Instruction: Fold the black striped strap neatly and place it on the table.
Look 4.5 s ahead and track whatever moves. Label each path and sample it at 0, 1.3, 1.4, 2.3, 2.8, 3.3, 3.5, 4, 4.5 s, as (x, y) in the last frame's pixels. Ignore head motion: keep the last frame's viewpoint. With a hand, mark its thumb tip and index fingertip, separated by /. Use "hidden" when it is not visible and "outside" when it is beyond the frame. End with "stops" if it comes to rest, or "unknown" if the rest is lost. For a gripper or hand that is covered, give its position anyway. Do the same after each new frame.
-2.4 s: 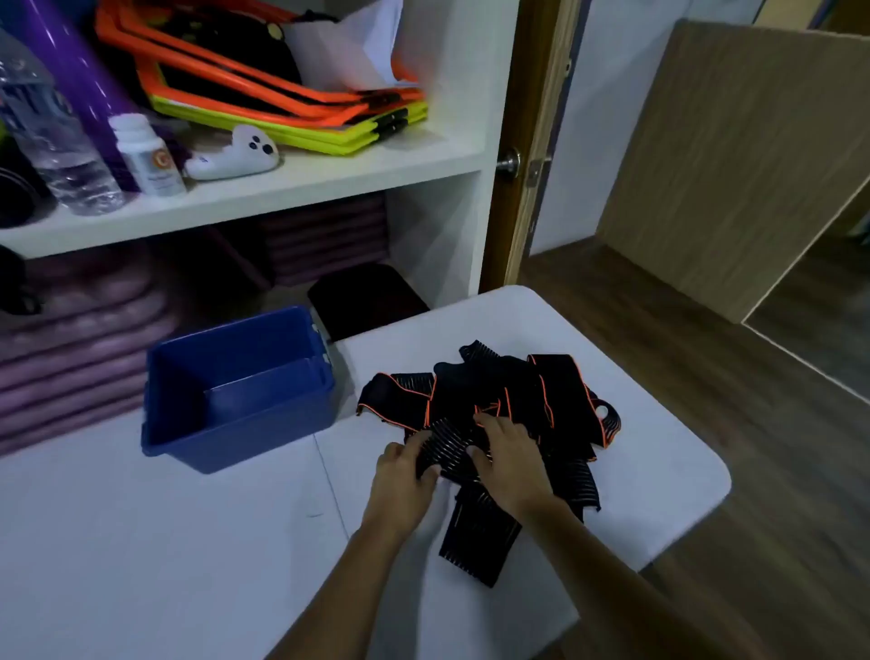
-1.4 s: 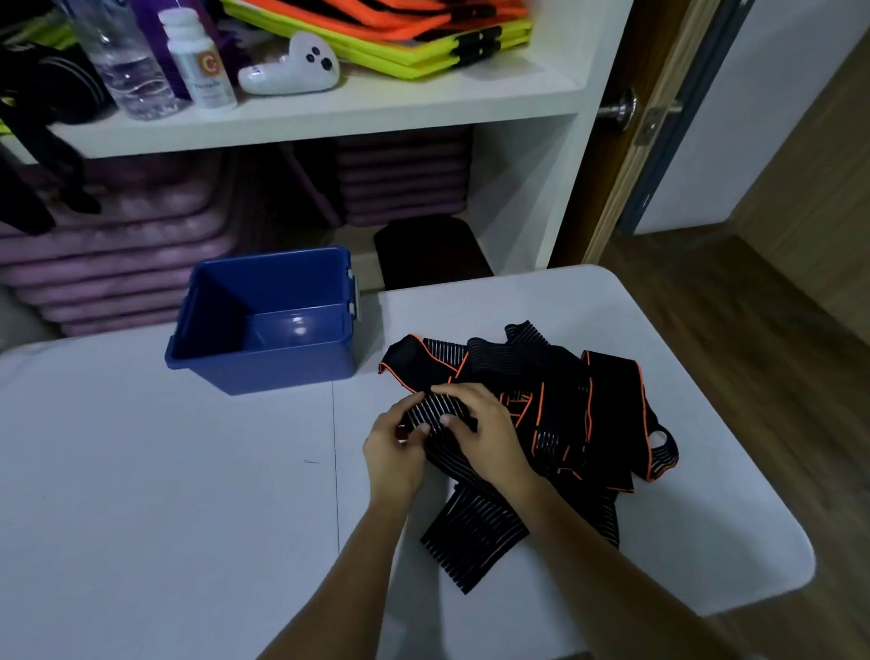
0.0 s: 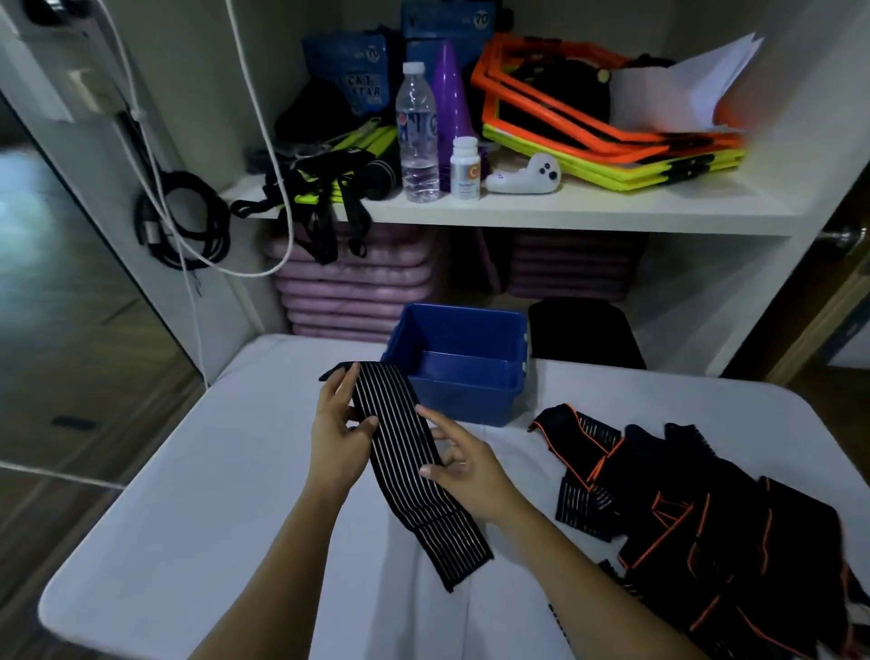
black striped strap: (408, 469) (324, 446) (322, 449) (311, 455) (308, 485) (306, 482) (304, 472) stops
black striped strap: (605, 578) (605, 578) (605, 578) (605, 578) (605, 578) (605, 578) (605, 578) (586, 610) (592, 623)
left hand: (371, 419)/(356, 363) (290, 409)/(300, 374) (292, 408)/(294, 376) (294, 566)/(305, 524) (287, 591)/(295, 548) (289, 543)/(300, 523) (325, 524)/(341, 514) (546, 592)/(565, 570) (575, 637)/(589, 584)
right hand: (421, 464)/(417, 404) (318, 424)/(331, 396) (316, 421)/(331, 402) (322, 536)/(320, 520) (311, 576)/(311, 537) (316, 553)/(317, 523) (367, 518)/(367, 505) (607, 614)/(621, 593) (615, 648)/(630, 613)

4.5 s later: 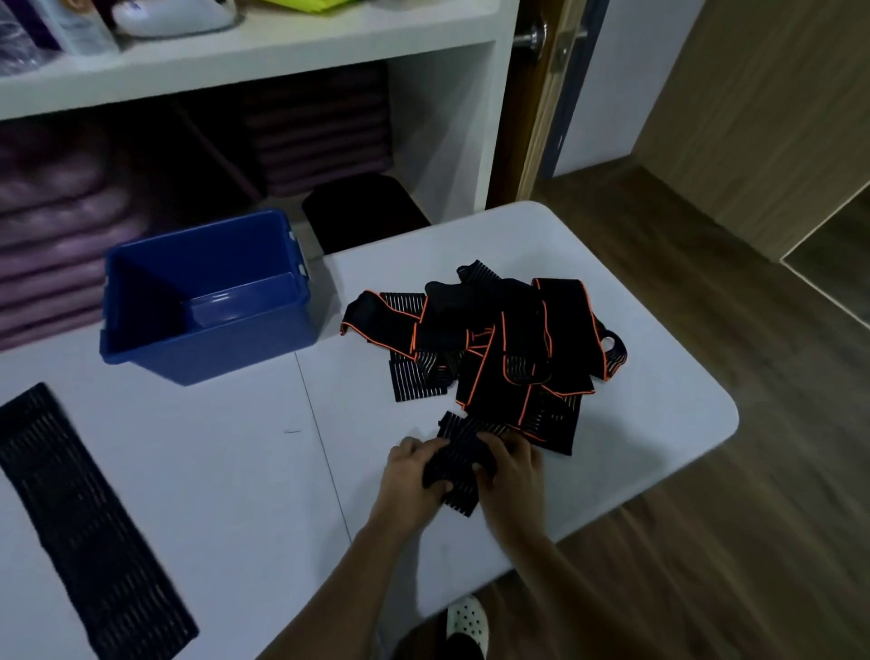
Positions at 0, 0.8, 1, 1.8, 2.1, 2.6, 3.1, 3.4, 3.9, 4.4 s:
black striped strap: (458, 463) (447, 462) (419, 455) (201, 492) (98, 514) outside (94, 497) (114, 515) (118, 497) (116, 488)
left hand: (448, 485)/(445, 436) (427, 466)/(445, 438) (386, 453)/(413, 425) (120, 530)/(123, 483) (2, 561)/outside outside (52, 557)/(17, 529) (66, 579)/(59, 555) (14, 451)/outside outside
right hand: (479, 470)/(481, 438) (465, 449)/(473, 421) (445, 435)/(454, 406) (224, 459)/(254, 405) (115, 460)/(89, 387) outside (83, 470)/(51, 418) (82, 490)/(90, 438) (68, 423)/(77, 391) (40, 411)/(39, 377)

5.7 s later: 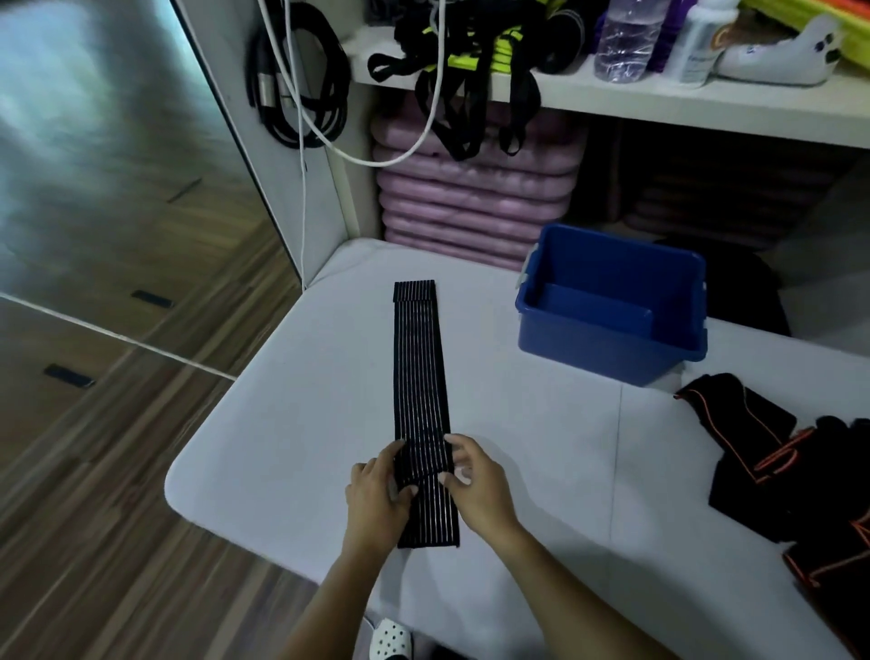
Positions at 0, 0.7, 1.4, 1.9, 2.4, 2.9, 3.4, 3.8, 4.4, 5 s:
black striped strap: (430, 524) (433, 538) (423, 537) (421, 510) (419, 474) (421, 476) (419, 436) (419, 436) (415, 412) (414, 410)
black striped strap: (421, 395) (423, 413) (420, 417) (418, 404) (417, 391) (418, 387) (415, 368) (415, 367) (413, 359) (413, 358)
left hand: (412, 484)/(400, 438) (410, 517)/(411, 469) (403, 554)/(416, 499) (398, 519)/(416, 500) (404, 478)/(398, 443) (414, 495)/(404, 455) (399, 433)/(397, 415) (402, 435)/(403, 416) (403, 408)/(403, 390) (402, 397)/(396, 392)
right hand: (439, 475)/(442, 438) (450, 513)/(450, 465) (436, 551)/(430, 493) (427, 540)/(426, 489) (434, 473)/(441, 444) (427, 501)/(431, 458) (432, 426)/(447, 409) (429, 426)/(434, 421) (431, 411)/(435, 397) (436, 393)/(431, 385)

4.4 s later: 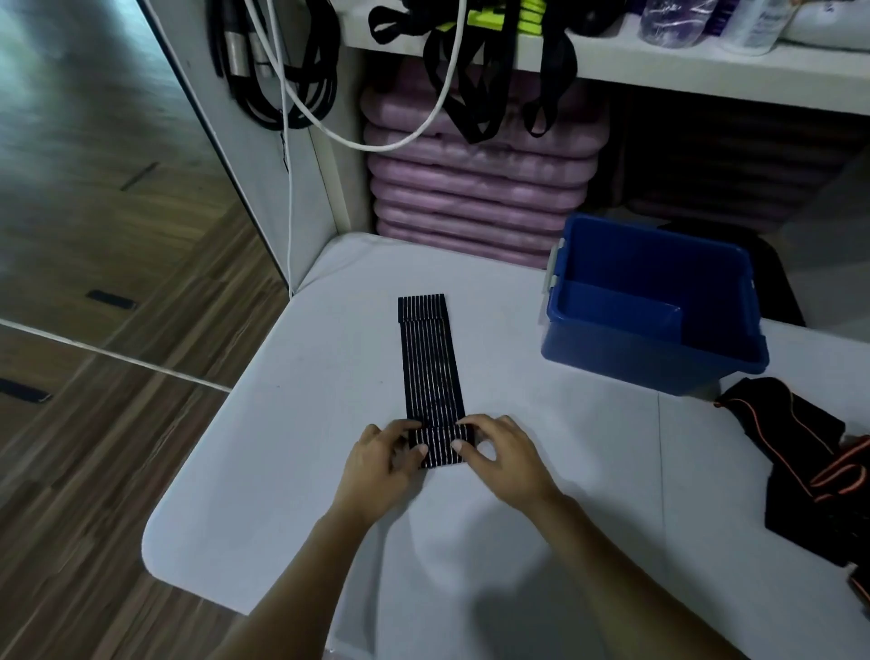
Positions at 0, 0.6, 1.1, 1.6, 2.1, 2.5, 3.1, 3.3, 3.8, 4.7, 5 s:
black striped strap: (439, 445) (439, 445) (441, 422) (438, 414) (439, 395) (437, 385) (434, 366) (431, 368) (429, 369) (370, 304) (373, 302)
black striped strap: (431, 380) (431, 380) (431, 369) (435, 374) (434, 360) (434, 365) (432, 363) (431, 368) (429, 369) (370, 304) (373, 302)
left hand: (424, 440)/(421, 417) (421, 426)/(412, 417) (419, 427)/(421, 405) (420, 401)/(419, 381) (429, 400)/(422, 381) (423, 364)/(402, 353) (421, 365)/(409, 347) (411, 350)/(401, 342) (415, 356)/(397, 341) (344, 281)/(337, 259) (351, 288)/(353, 273)
right hand: (456, 441)/(457, 422) (460, 419)/(451, 408) (449, 428)/(449, 413) (457, 397)/(449, 383) (454, 399)/(453, 374) (454, 365)/(466, 345) (453, 366)/(454, 350) (446, 352)/(457, 346) (436, 356)/(453, 343) (365, 290)/(384, 277) (374, 288)/(386, 278)

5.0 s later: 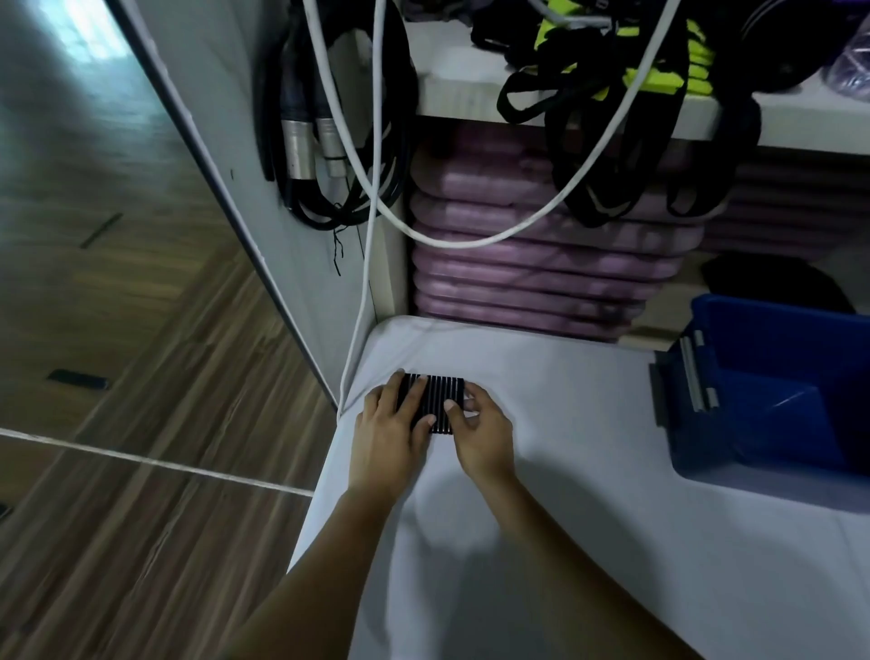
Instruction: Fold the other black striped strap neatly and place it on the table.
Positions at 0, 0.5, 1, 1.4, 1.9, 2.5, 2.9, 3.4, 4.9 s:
black striped strap: hidden hidden outside outside outside outside outside outside (631, 643)
left hand: (429, 412)/(420, 384) (433, 410)/(432, 385) (677, 534)/(705, 519) outside outside outside outside outside outside
right hand: (450, 402)/(458, 383) (470, 407)/(477, 394) (784, 577)/(768, 553) outside outside outside outside outside (710, 643)/(757, 624)

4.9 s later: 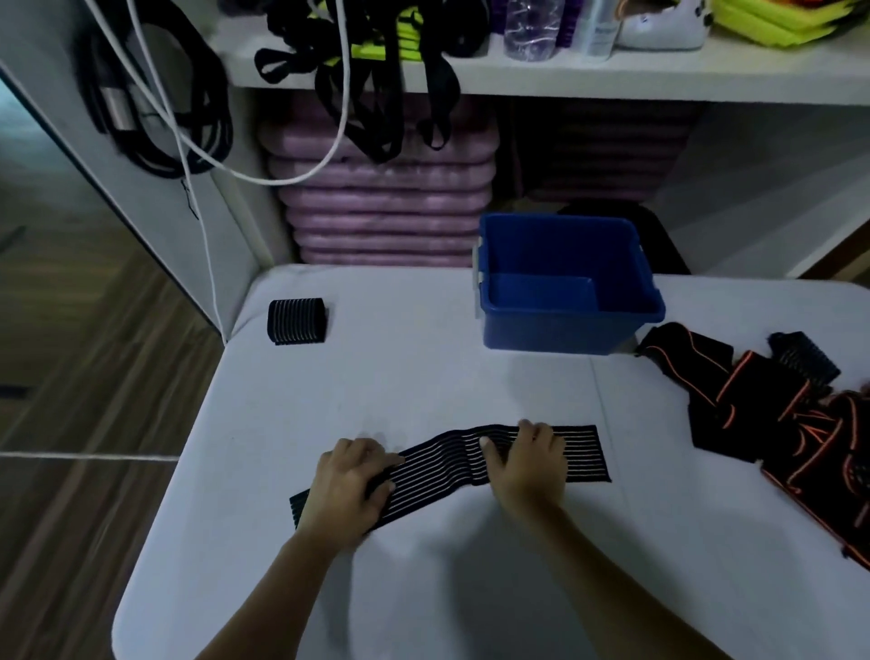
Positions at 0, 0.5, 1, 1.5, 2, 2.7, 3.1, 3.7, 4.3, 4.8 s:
black striped strap: (451, 463) (393, 443) (395, 434) (398, 428) (396, 365) stops
black striped strap: (803, 358) (803, 358) (803, 358) (803, 358) (803, 358) (798, 361) (776, 370) (816, 321) (813, 283) (737, 264)
left hand: (390, 486)/(398, 461) (365, 486)/(365, 450) (375, 448)/(374, 405) (389, 434)/(386, 396) (558, 401)/(580, 395) (815, 358)/(815, 338) (808, 367)/(805, 348) (846, 304)/outside (852, 232)/(830, 193) (777, 220)/(744, 175)
right hand: (486, 440)/(524, 427) (388, 408)/(392, 363) (392, 385)/(396, 346) (401, 366)/(400, 333) (664, 391)/(650, 382) (846, 361)/(857, 345) (816, 361)/(828, 342) outside outside (794, 220)/(789, 179)

